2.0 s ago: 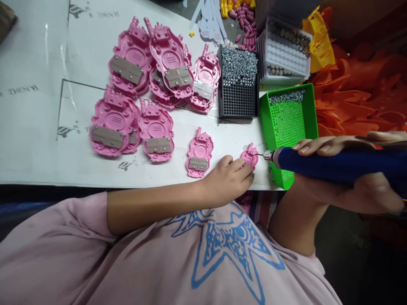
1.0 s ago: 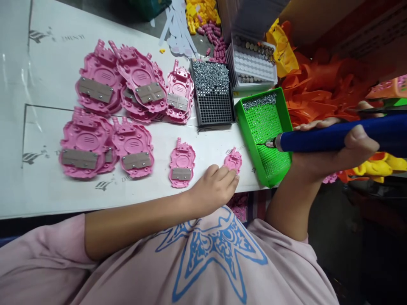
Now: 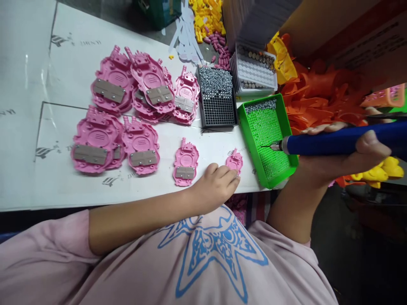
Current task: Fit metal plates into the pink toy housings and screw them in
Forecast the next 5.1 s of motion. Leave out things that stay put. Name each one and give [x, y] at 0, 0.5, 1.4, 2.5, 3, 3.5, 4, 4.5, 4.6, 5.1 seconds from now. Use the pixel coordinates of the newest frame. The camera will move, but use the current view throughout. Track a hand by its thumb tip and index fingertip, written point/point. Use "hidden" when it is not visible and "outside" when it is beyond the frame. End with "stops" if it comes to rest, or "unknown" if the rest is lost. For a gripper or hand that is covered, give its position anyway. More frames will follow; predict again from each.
blue electric screwdriver: [340, 142] [330, 146] [306, 154] [302, 155] [297, 159] [357, 151] outside outside outside [378, 167]
pink toy housing with metal plate: [233, 165] [233, 165] [233, 165] [233, 165] [233, 165] [247, 194] hidden hidden hidden hidden
pink toy housing with metal plate: [186, 164] [186, 164] [186, 164] [186, 164] [186, 164] [186, 164] [197, 159] [236, 163] stops
left hand: [231, 187]/[239, 179] [233, 186]/[239, 179] [234, 186]/[239, 179] [234, 186]/[239, 179] [234, 186]/[238, 180] [231, 204]/[245, 198] [197, 181]/[211, 172] [234, 185]/[242, 173] [232, 186]/[240, 171] [231, 184]/[236, 171]

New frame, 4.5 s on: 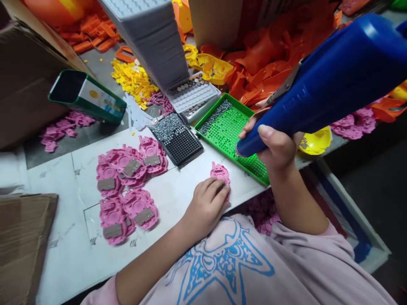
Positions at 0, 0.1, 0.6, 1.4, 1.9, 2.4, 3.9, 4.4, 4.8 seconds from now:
blue electric screwdriver: [321, 89] [317, 91] [285, 147] [239, 156] [226, 165] [232, 160] [287, 120] [249, 143] [224, 157]
right hand: [255, 126]/[259, 120] [253, 126]/[258, 123] [306, 135]/[297, 107] [241, 152]/[235, 137] [222, 173]/[220, 149] [234, 167]/[228, 144] [281, 124]/[278, 117] unknown

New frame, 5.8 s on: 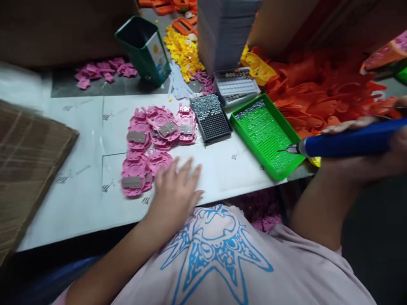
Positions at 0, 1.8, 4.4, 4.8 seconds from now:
blue electric screwdriver: [353, 141] [294, 149] [328, 115] [322, 116]
pink toy housing with metal plate: [160, 164] [225, 172] [227, 173] [228, 173]
left hand: [201, 187]/[202, 167] [227, 190]/[232, 177] stops
right hand: [403, 129]/[393, 117] [330, 140]/[320, 115] [356, 101]/[343, 101] [345, 104]/[334, 106]

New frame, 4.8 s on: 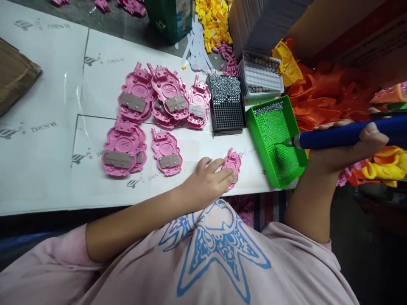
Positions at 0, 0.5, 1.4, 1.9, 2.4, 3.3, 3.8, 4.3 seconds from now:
blue electric screwdriver: [347, 136] [351, 139] [296, 149] [290, 151] [319, 143] [351, 135] [355, 135] [318, 161]
pink toy housing with metal plate: [231, 169] [232, 169] [233, 169] [233, 169] [243, 188] stops
pink toy housing with metal plate: [167, 152] [167, 152] [167, 152] [167, 152] [167, 152] [225, 166] [233, 167] [234, 166]
left hand: [227, 185]/[235, 177] [228, 186]/[235, 176] [229, 186]/[235, 176] [228, 184]/[234, 177] [207, 177]/[213, 161] [226, 187]/[232, 182] [228, 189]/[238, 181] [229, 188]/[235, 182]
right hand: [378, 130]/[362, 128] [404, 137]/[385, 128] [325, 150]/[312, 137] [297, 153]/[292, 138] unknown

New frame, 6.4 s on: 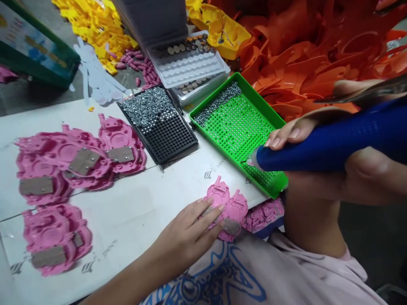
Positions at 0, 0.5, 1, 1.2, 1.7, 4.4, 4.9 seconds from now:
blue electric screwdriver: [334, 144] [354, 157] [383, 154] hidden hidden hidden hidden
pink toy housing with metal plate: [233, 216] [233, 216] [233, 216] [233, 216] [233, 216] [233, 216] [246, 225]
pink toy housing with metal plate: [216, 200] [216, 201] [212, 204] [214, 203] [215, 200] [209, 209] [221, 225]
left hand: [214, 231]/[223, 223] [212, 233]/[221, 223] [210, 231]/[220, 219] [208, 228]/[219, 215] [207, 228]/[221, 214] [211, 228]/[222, 216] [225, 250]/[241, 230]

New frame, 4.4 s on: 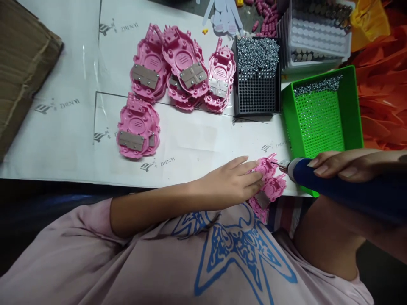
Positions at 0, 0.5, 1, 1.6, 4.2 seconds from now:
pink toy housing with metal plate: [270, 191] [280, 203] hidden hidden hidden
pink toy housing with metal plate: [263, 171] [273, 184] hidden hidden hidden
pink toy housing with metal plate: [136, 130] [136, 130] [138, 122] [207, 150] [255, 178]
pink toy housing with metal plate: [152, 140] [152, 140] [152, 140] [210, 158] [221, 148]
left hand: [249, 189]/[261, 184] [255, 210]/[274, 203] [167, 138]/[131, 90] [206, 167]/[225, 155] [254, 188]/[255, 183]

